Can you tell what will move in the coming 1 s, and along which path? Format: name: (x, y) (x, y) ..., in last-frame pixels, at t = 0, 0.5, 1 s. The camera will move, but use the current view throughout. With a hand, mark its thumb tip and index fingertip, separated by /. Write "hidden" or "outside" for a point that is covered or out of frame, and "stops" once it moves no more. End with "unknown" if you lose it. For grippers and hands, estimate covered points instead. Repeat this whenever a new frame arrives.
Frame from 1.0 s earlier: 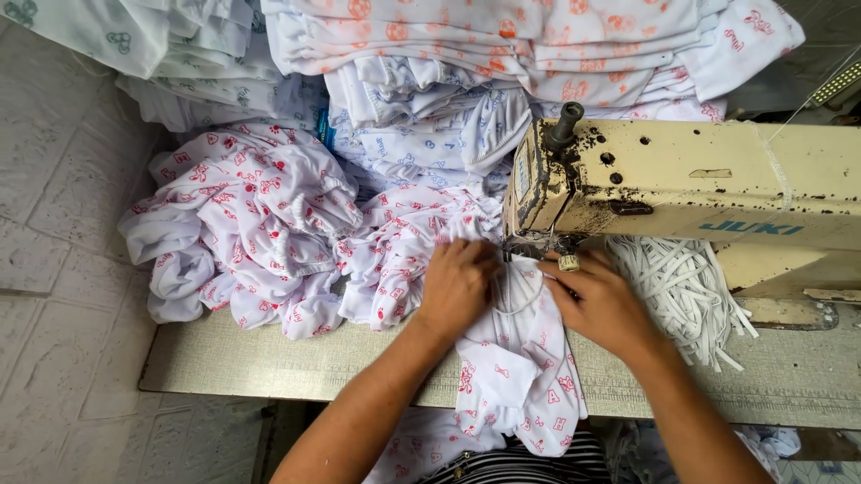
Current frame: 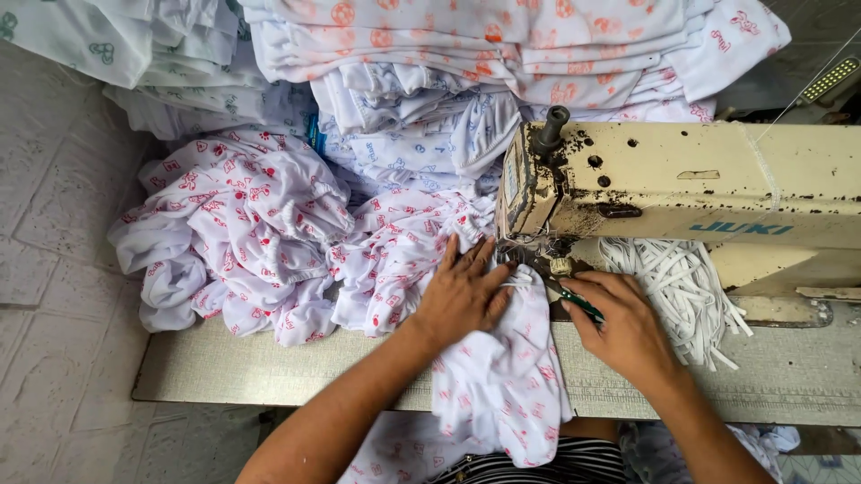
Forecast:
white baby shirt with red print: (502, 360) (470, 358) (463, 355)
green-handled thread snips: (574, 298) (541, 265) (587, 270)
left hand: (514, 292)/(510, 266) (501, 280)/(511, 267) (443, 264)/(454, 226)
right hand: (577, 300)/(569, 281) (546, 275)/(555, 264) (577, 281)/(590, 239)

